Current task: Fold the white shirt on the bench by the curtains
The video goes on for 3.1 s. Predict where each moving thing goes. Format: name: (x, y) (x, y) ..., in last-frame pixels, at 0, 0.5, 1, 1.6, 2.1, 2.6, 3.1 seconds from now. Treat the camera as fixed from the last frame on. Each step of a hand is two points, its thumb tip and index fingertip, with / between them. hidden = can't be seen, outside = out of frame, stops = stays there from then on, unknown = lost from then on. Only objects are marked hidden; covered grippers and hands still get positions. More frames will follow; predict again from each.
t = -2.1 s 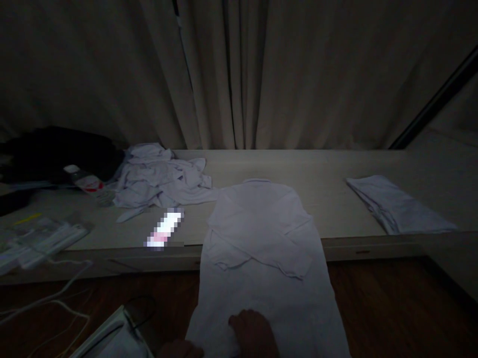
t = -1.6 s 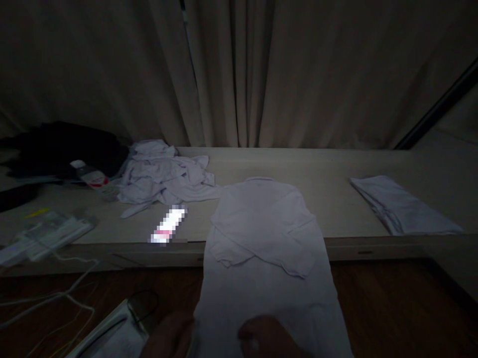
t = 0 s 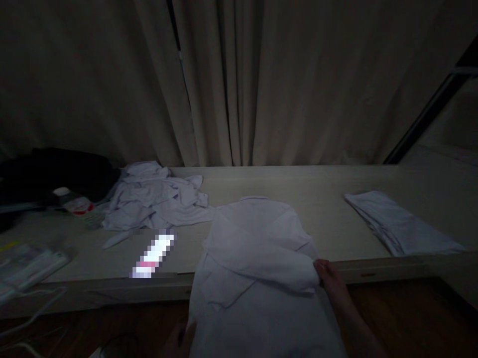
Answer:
white long-sleeved shirt: (260, 280) (258, 274) (254, 264) (251, 262) (245, 260) stops
left hand: (192, 323)/(193, 326) (191, 261)/(190, 258) (203, 242)/(204, 244) (204, 241)/(204, 239) (203, 240)/(202, 242) (199, 243)/(202, 241) (198, 242)/(199, 243)
right hand: (314, 264)/(311, 266) (309, 270)/(309, 275) (305, 237)/(303, 239) (279, 195)/(282, 197) (250, 153)/(255, 148) (256, 151)/(260, 139) (221, 136)/(223, 126)

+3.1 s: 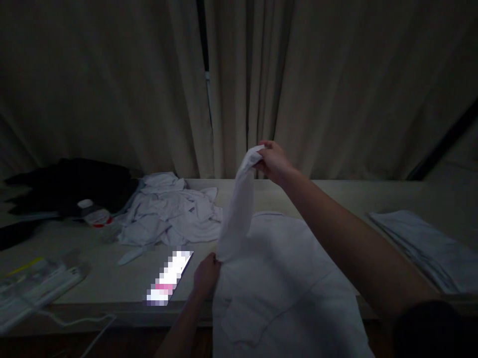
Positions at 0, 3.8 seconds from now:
white long-sleeved shirt: (282, 293) (279, 275)
left hand: (218, 262)/(219, 264) (198, 204)/(199, 202)
right hand: (257, 153)/(260, 143) (224, 278)/(220, 266)

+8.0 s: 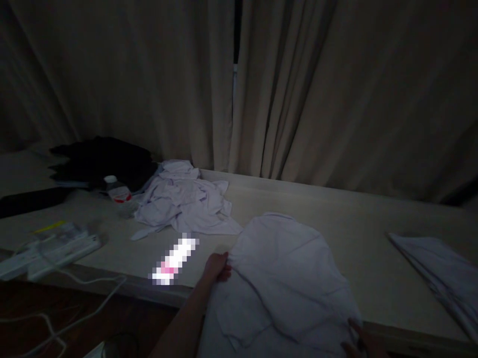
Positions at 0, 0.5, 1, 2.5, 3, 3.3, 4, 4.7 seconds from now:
white long-sleeved shirt: (284, 296) (284, 298) (283, 300) (280, 293) (276, 273) (276, 262) (279, 260) (280, 259)
left hand: (227, 252)/(228, 260) (229, 254)/(228, 259) (230, 257)/(228, 260) (227, 257)/(226, 261) (224, 256)/(225, 262) (222, 258)/(223, 263) (224, 262)/(228, 256) (225, 269)/(227, 258)

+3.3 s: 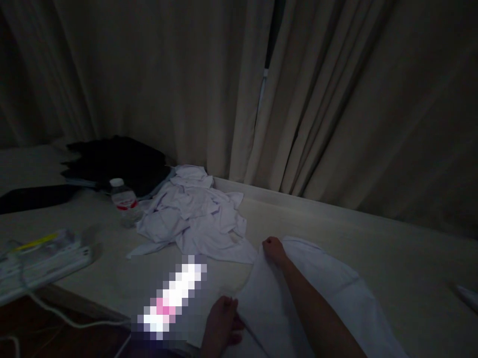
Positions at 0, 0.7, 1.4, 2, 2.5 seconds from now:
left hand: (236, 300)/(237, 307) (239, 307)/(244, 297) (240, 317)/(242, 300) (261, 246)/(256, 255) (258, 241)/(255, 246)

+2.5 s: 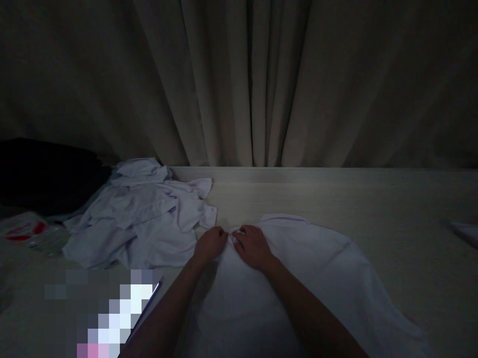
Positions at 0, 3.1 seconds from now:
white long-sleeved shirt: (299, 303) (297, 343)
right hand: (236, 244)/(233, 234) outside

